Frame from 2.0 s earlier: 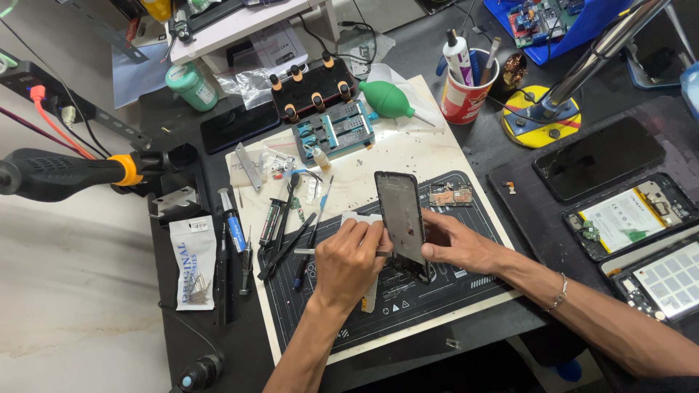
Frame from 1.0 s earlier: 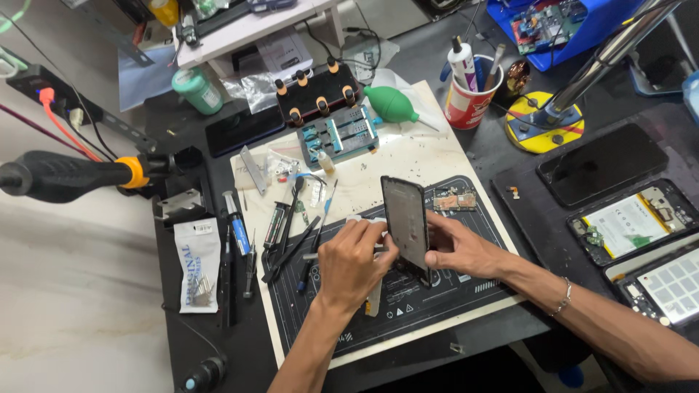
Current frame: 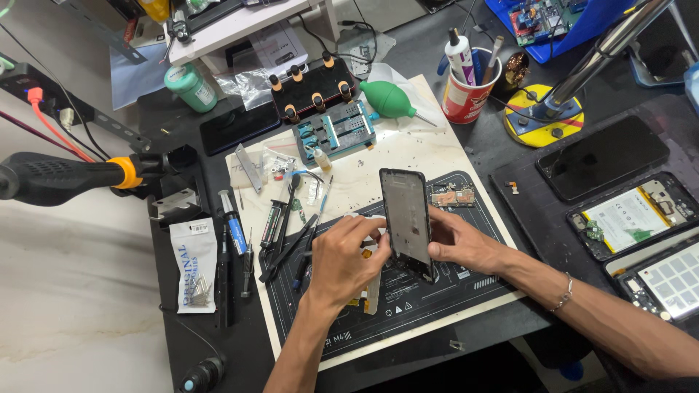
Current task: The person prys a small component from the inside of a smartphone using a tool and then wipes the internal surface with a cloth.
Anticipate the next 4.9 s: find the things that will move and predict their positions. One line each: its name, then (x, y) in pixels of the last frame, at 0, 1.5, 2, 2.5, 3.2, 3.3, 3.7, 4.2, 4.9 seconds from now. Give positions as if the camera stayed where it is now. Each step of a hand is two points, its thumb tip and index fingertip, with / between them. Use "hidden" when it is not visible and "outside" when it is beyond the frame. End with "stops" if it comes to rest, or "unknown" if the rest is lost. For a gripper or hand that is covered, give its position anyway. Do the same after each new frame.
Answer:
black smartphone frame with gray inner plate: (407, 223) (407, 219) (408, 223) (404, 226) (409, 219) (410, 216) (414, 211) stops
left hand: (384, 237)/(385, 225) (383, 230)/(381, 226) (387, 240)/(383, 229) (386, 237)/(380, 239) (382, 231)/(371, 228) (373, 236)/(367, 233) (358, 225)/(363, 229) (376, 236)/(374, 192) (378, 240)/(383, 223)
right hand: (433, 251)/(407, 213) (434, 236)/(410, 219) (438, 248)/(405, 218) (430, 259)/(407, 210) (433, 248)/(413, 207) (433, 242)/(410, 210) (433, 233)/(413, 206) stops

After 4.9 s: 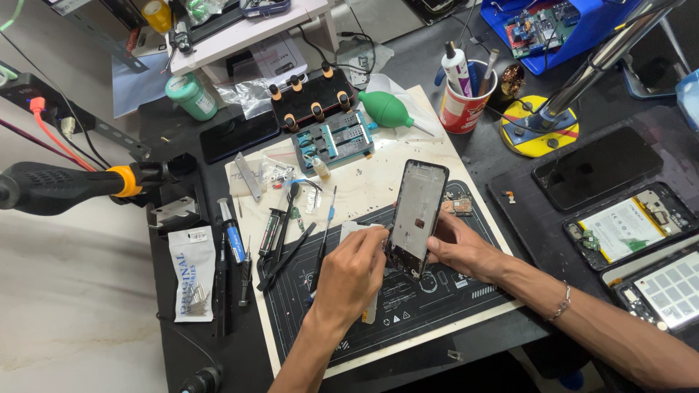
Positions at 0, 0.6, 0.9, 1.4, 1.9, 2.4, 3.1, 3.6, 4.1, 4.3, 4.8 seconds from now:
left hand: (380, 247)/(385, 231) (382, 244)/(387, 233) (380, 243)/(385, 231) (368, 236)/(373, 223) (383, 244)/(388, 232) stops

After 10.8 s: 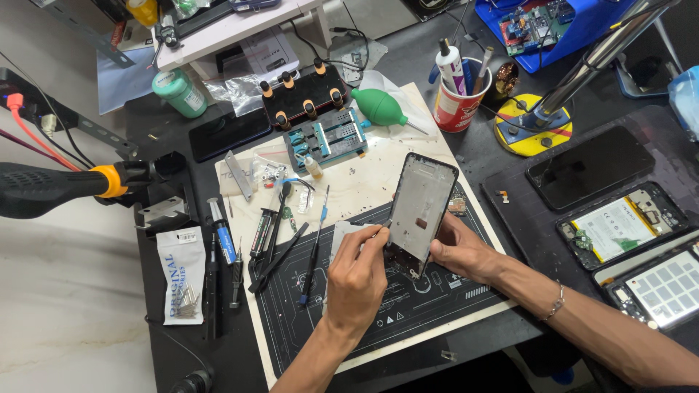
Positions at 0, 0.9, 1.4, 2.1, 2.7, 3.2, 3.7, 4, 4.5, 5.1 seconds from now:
black smartphone frame with gray inner plate: (421, 214) (420, 213) (419, 216) (416, 218) (411, 229) (405, 233) stops
left hand: (380, 243)/(383, 230) (377, 245)/(382, 232) (378, 246)/(383, 230) (371, 237)/(368, 226) (380, 238)/(377, 231) (377, 239)/(376, 241) (381, 241)/(378, 232) (380, 238)/(377, 237) (364, 227)/(363, 227) (378, 237)/(376, 238)
right hand: (435, 244)/(414, 213) (433, 243)/(414, 212) (432, 245)/(412, 213) (434, 247)/(412, 214) (433, 264)/(412, 221) (431, 268)/(403, 232) (434, 256)/(406, 226) (434, 261)/(405, 228) (432, 250)/(405, 228) (434, 249)/(403, 230)

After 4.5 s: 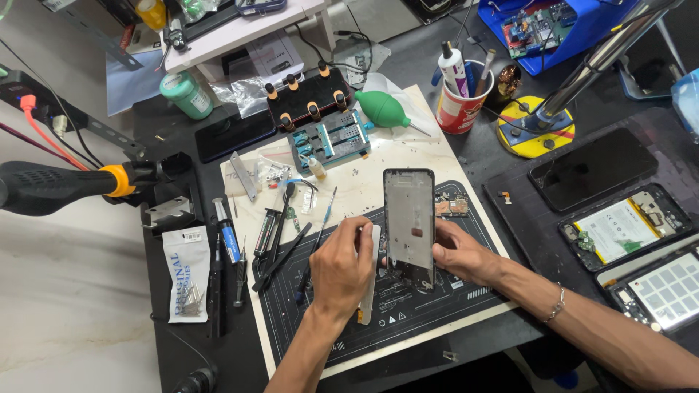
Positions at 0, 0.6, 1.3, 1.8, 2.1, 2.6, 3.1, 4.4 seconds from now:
left hand: (368, 226)/(367, 226) (381, 236)/(380, 237) (383, 242)/(381, 235) (382, 234)/(381, 236) (383, 236)/(382, 232) (382, 234)/(380, 234) (384, 240)/(382, 236) (384, 244)/(379, 242)

